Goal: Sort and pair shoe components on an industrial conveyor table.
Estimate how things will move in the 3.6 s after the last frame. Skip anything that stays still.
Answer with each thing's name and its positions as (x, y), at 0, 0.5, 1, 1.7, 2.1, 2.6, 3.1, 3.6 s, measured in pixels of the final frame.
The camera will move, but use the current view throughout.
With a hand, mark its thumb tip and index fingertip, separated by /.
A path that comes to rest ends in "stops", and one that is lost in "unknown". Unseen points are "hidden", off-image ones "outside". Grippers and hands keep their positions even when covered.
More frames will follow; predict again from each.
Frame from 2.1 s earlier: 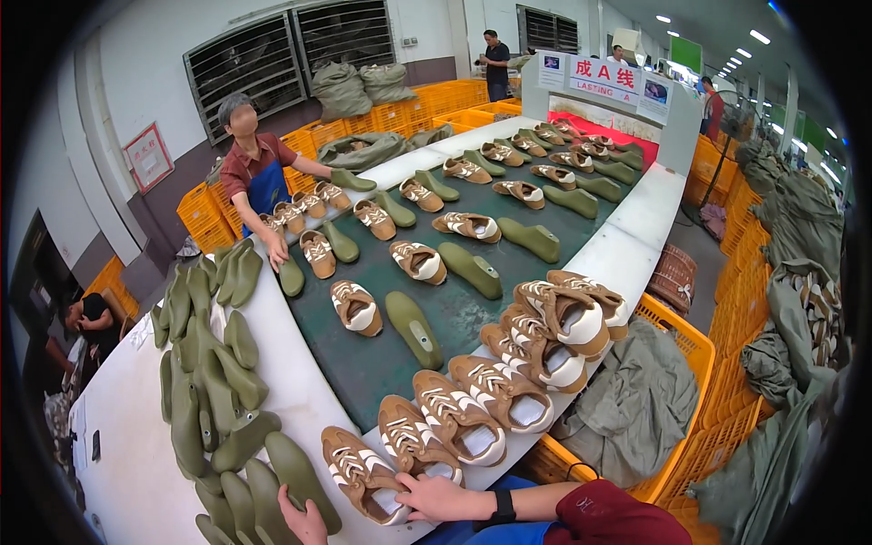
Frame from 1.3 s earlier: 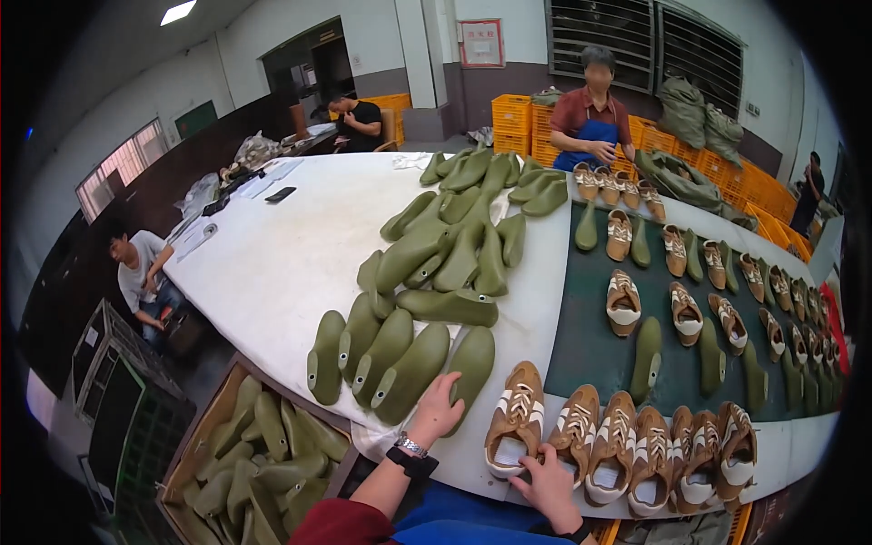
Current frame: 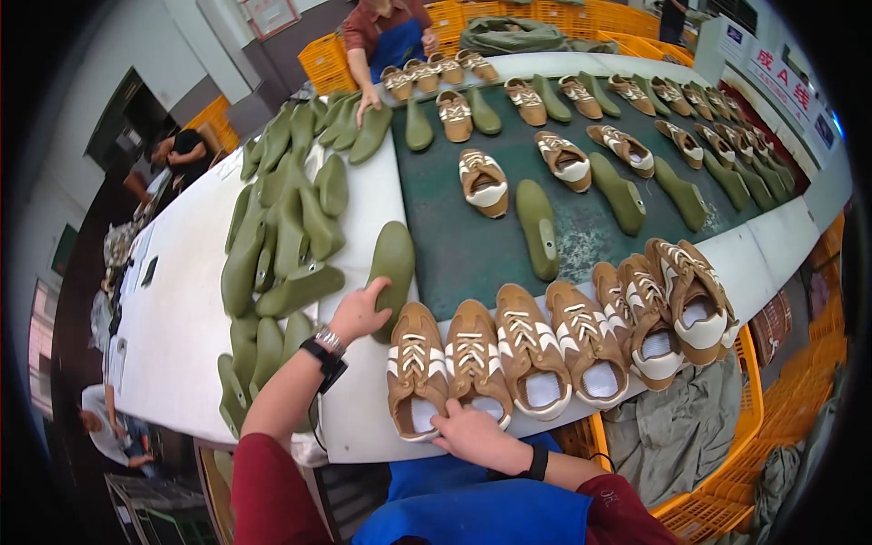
green shoe last: (391, 277) (437, 239) (449, 232) stops
green shoe last: (300, 343) (300, 343) (300, 343) (303, 367) (352, 385) (403, 364) stops
green shoe last: (268, 354) (268, 354) (268, 354) (271, 358) (318, 367) (370, 350) stops
green shoe last: (244, 350) (244, 350) (244, 350) (244, 350) (244, 350) (244, 350) (257, 359) (330, 367)
left hand: (389, 311)/(387, 283) (439, 269)/(432, 245) (408, 399)/(393, 366) (296, 390)/(277, 371) (342, 403)/(324, 390) (356, 375)/(322, 349) (264, 373)/(244, 362) (339, 398)/(310, 375)
right hand: (438, 442)/(441, 425) (436, 445)/(437, 431) (443, 442)/(444, 423) (429, 438)/(430, 427) (427, 440)/(426, 427) (431, 418)/(434, 405) (427, 425)/(434, 414) (426, 425)/(431, 414)

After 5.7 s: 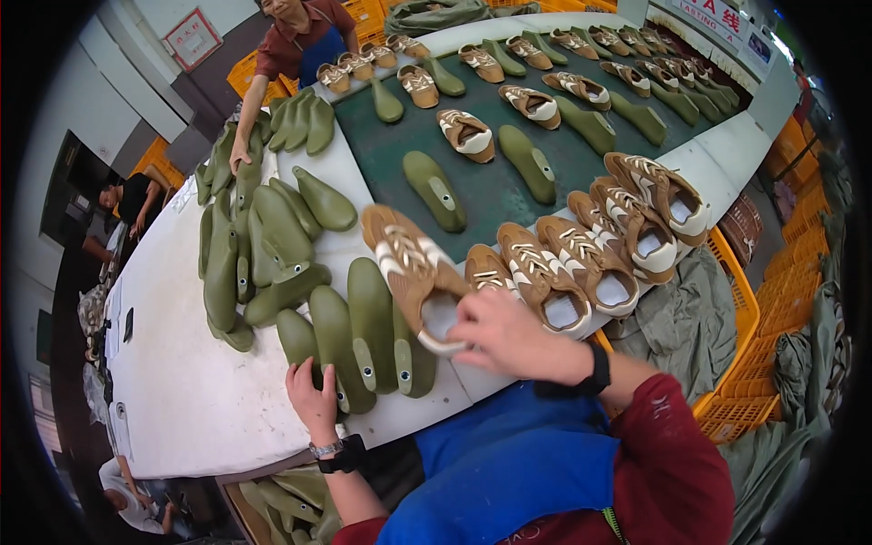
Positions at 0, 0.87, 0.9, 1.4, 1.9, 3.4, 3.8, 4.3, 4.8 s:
brown and white sneaker: (416, 277) (373, 158) (369, 159) (388, 147) stops
green shoe last: (302, 352) (301, 347) (299, 349) (303, 345) (310, 368) stops
green shoe last: hidden (289, 216) (289, 216) (289, 216) (289, 216) (289, 216) (289, 216) (273, 250) (285, 240)
brown and white sneaker: (490, 275) (490, 275) (490, 275) (490, 275) (485, 301) (482, 291) stops
brown and white sneaker: (542, 278) (542, 278) (542, 278) (542, 278) (524, 276) (532, 277) stops
left hand: (327, 370)/(310, 362) (342, 384)/(317, 372) (342, 385)/(317, 373) (324, 369)/(309, 360) (503, 375)/(499, 337) (267, 324)/(241, 309) (281, 291)/(259, 278) (291, 240)/(264, 243) (275, 273)/(264, 256)
right hand: (462, 360)/(462, 339) (390, 188)/(376, 171) (390, 188)/(373, 172) (559, 261)/(546, 250) (541, 347)/(537, 330) (490, 354)/(488, 346) (490, 361)/(489, 352) (491, 365)/(490, 356) (485, 362)/(484, 352)

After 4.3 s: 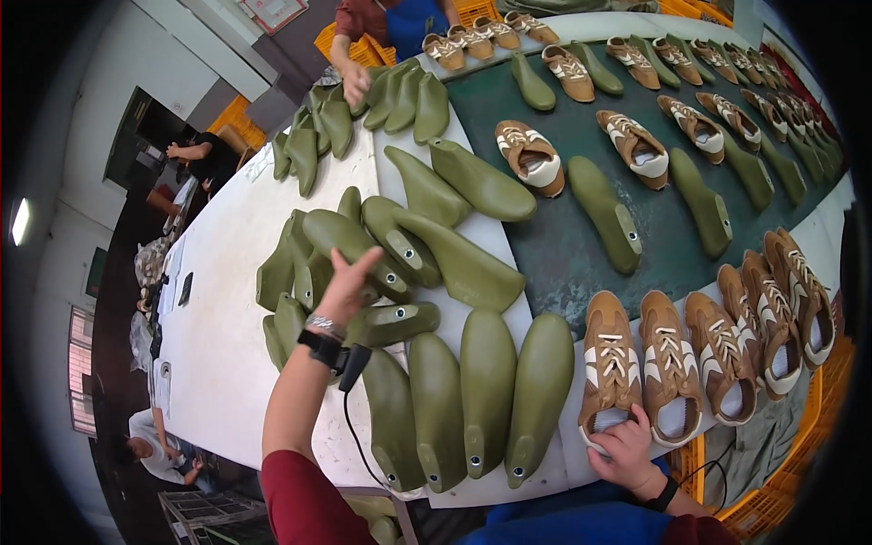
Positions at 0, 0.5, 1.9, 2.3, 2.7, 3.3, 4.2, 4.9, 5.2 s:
green shoe last: (290, 327) (290, 327) (285, 359) (306, 414) (309, 430) (336, 430) stops
green shoe last: (354, 252) (371, 244) (293, 357) stops
green shoe last: (482, 180) (482, 180) (482, 180) (482, 180) (482, 180) (523, 165) (594, 228) (552, 250) (552, 250)
green shoe last: (426, 187) (426, 187) (426, 187) (426, 187) (426, 187) (426, 187) (426, 187) (439, 169) (387, 143)
left hand: (381, 257)/(345, 249) (356, 290)/(343, 263) (309, 372)/(303, 377) (301, 461)/(290, 448) (307, 423)/(311, 410) (330, 428)/(330, 434) (332, 417)/(334, 423) (333, 427)/(333, 429) (330, 426)/(330, 427)
right hand: (593, 450)/(596, 443) (589, 447)/(592, 439) (631, 454)/(626, 446) (631, 453)/(626, 443) (634, 321)/(625, 302) (532, 199)/(549, 202) (609, 180)/(604, 143) (489, 205)/(494, 205) (459, 189)/(449, 154)

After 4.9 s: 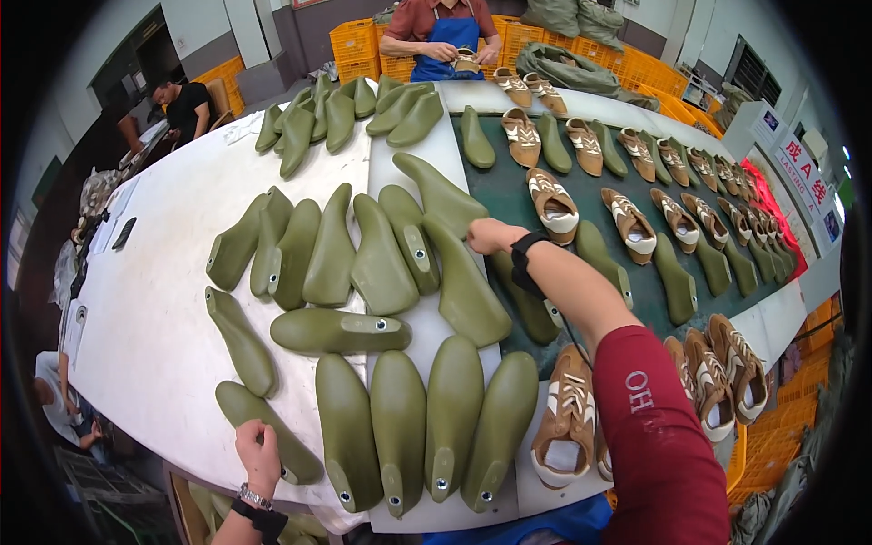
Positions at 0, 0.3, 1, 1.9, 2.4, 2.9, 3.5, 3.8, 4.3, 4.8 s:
green shoe last: (268, 431) (267, 432) (267, 424) (267, 422) (259, 419) (258, 414) (281, 431) (307, 452) (298, 438) (300, 414)
green shoe last: (529, 300) (529, 300) (525, 285) (546, 302) stops
green shoe last: (443, 195) (404, 154) (404, 154) (404, 154) hidden hidden hidden hidden hidden hidden
brown and white sneaker: (618, 426) (618, 426) (618, 426) (618, 426) (614, 407) (626, 391) (599, 393) (599, 394) (598, 392) (605, 396)
left hand: (267, 430)/(266, 433) (265, 430)/(264, 430) (263, 411)/(264, 416) (263, 404)/(263, 405) (264, 401)/(259, 403) (266, 407)/(260, 401) (285, 432)/(272, 421) (321, 462)/(309, 448) (309, 443)/(296, 435) (308, 457)/(311, 425)
right hand: (472, 242)/(474, 244) (453, 219)/(451, 184) (532, 310)/(536, 279) (621, 465)/(616, 450) (592, 474)/(601, 456) (607, 457)/(621, 448) (584, 456)/(597, 447) (584, 456)/(599, 446) (585, 451)/(599, 443) (578, 459)/(592, 451)

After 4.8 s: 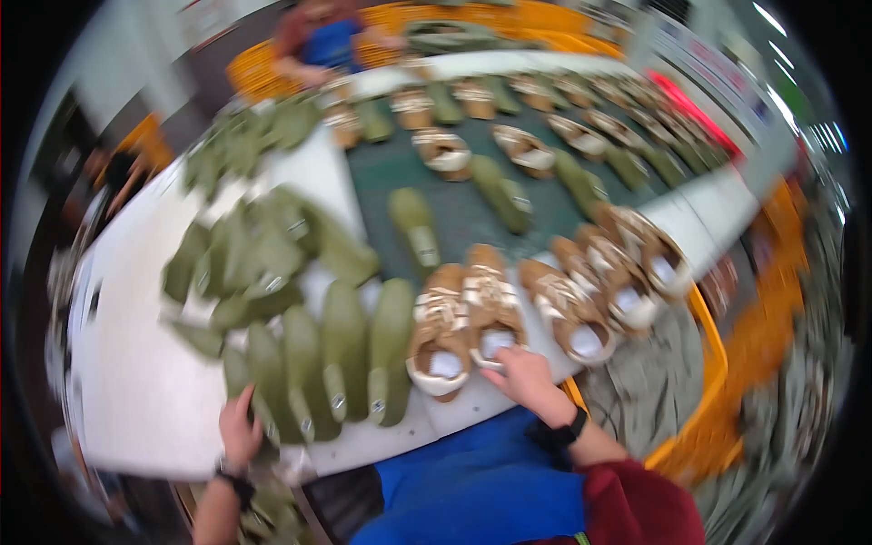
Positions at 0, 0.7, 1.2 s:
brown and white sneaker: (493, 305) (504, 303) (379, 195)
left hand: (257, 420)/(249, 388) (256, 420)/(248, 409) (258, 417)/(252, 409)
right hand: (486, 372)/(499, 362) (513, 346)/(520, 322) (376, 202)/(382, 194)

